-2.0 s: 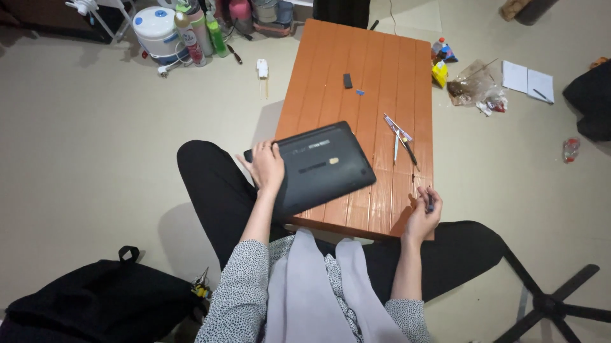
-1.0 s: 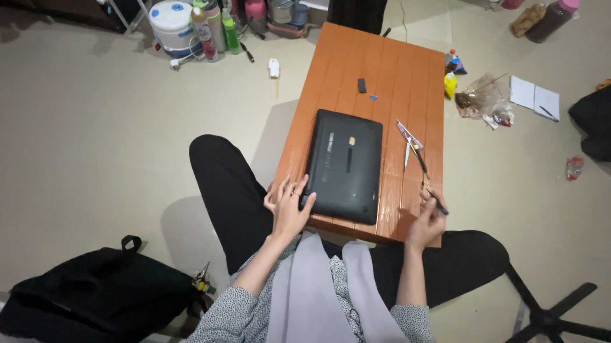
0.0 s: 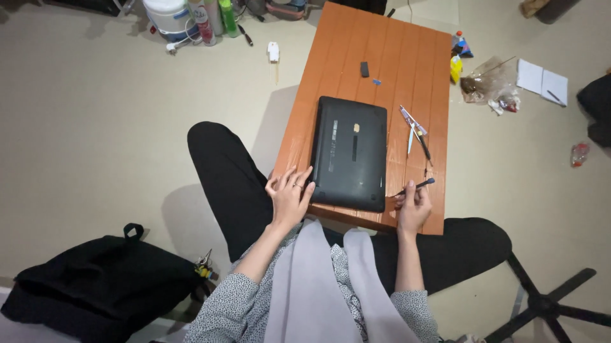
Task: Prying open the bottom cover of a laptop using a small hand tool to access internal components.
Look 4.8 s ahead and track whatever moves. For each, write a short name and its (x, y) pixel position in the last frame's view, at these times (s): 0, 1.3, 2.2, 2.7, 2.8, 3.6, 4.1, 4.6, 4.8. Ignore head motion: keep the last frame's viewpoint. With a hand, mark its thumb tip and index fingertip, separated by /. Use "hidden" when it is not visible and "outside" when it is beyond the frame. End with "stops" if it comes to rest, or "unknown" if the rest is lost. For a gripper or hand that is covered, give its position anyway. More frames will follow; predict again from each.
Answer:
small dark screwdriver with blue cap: (413, 188) (327, 183) (321, 188) (310, 198) (308, 202) (317, 187) (314, 196) stops
left hand: (314, 184)/(312, 169) (299, 190)/(311, 183) (299, 191)/(312, 182) (287, 165)/(275, 147) (287, 166)/(273, 151) (292, 158)/(280, 154) (289, 171)/(274, 170) stops
right hand: (412, 181)/(405, 189) (323, 184)/(323, 184) (314, 191)/(315, 192) (308, 198)/(311, 198) (311, 201)/(310, 201) (314, 190)/(315, 189) (311, 201)/(316, 203) stops

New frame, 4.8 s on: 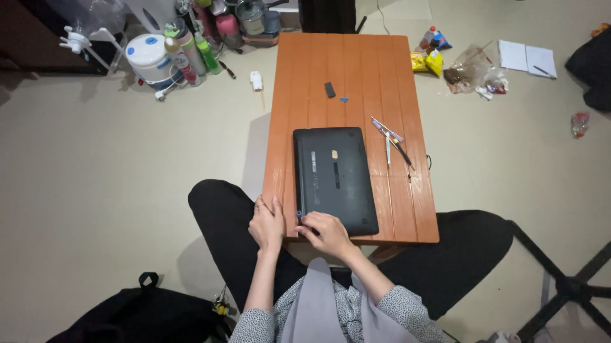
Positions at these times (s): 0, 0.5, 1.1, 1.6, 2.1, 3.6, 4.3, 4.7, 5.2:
left hand: (274, 198)/(262, 198) (274, 198)/(261, 197) (282, 210)/(291, 207) (289, 228)/(299, 222) (302, 231)/(303, 227) (288, 228)/(298, 223) (302, 232)/(302, 227) (303, 233)/(300, 232) (292, 236)/(300, 225)

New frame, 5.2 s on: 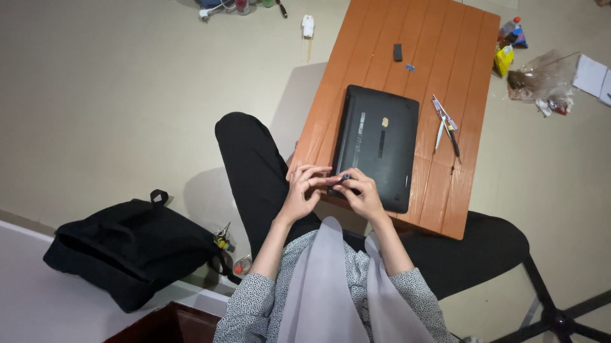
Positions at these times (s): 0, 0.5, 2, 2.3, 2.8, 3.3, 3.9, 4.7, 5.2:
left hand: (321, 191)/(334, 182) (324, 190)/(334, 187) (331, 189)/(332, 187) stops
right hand: (332, 186)/(339, 191) (330, 185)/(335, 179) (331, 185)/(333, 178) (333, 186)/(331, 178) (331, 186)/(334, 184) (332, 186)/(334, 180) stops

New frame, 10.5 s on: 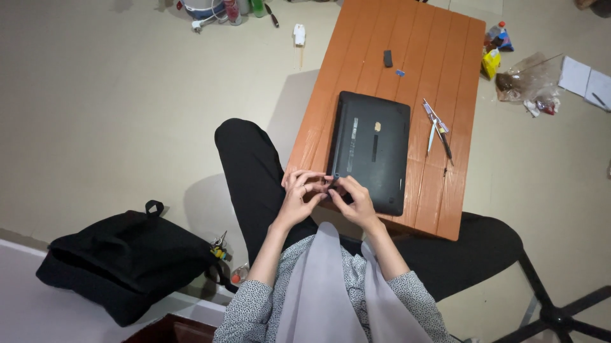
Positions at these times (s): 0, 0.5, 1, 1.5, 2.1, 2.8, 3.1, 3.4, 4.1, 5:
small dark screwdriver with blue cap: (333, 182) (332, 186) (333, 184) (332, 185) (330, 184) (331, 186) (331, 184) (334, 183) (345, 180) (351, 177)
right hand: (328, 191)/(329, 183) (326, 192)/(329, 186) (329, 191)/(329, 189) (326, 196)/(328, 185) (327, 193)/(331, 182) (325, 192)/(327, 186) (328, 191)/(329, 186) (330, 191)/(331, 188) (340, 182)/(343, 185) (348, 179)/(347, 174)

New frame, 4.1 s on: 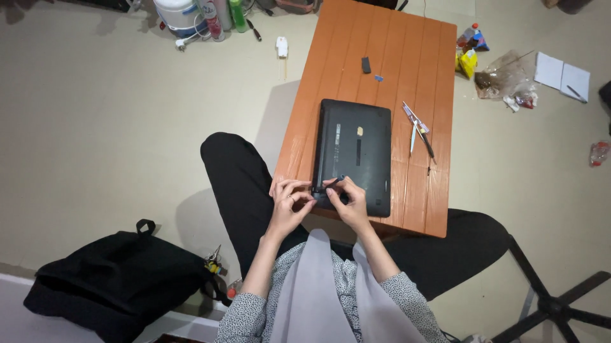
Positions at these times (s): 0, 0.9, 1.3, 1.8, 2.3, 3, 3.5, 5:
small dark screwdriver with blue cap: (330, 185) (337, 182) (337, 181) (337, 181) (338, 180) (352, 183) (342, 190) (343, 194)
left hand: (315, 201)/(312, 199) (315, 201)/(312, 201) (315, 201)/(311, 201) (317, 202)/(316, 199) (314, 202)/(312, 199) (328, 176)/(327, 179) stops
right hand: (326, 187)/(328, 190) (334, 184)/(332, 179) (333, 185)/(331, 179) (333, 184)/(332, 179) (333, 184)/(332, 179) (345, 178)/(342, 174) (332, 184)/(333, 177) (336, 186)/(333, 183)

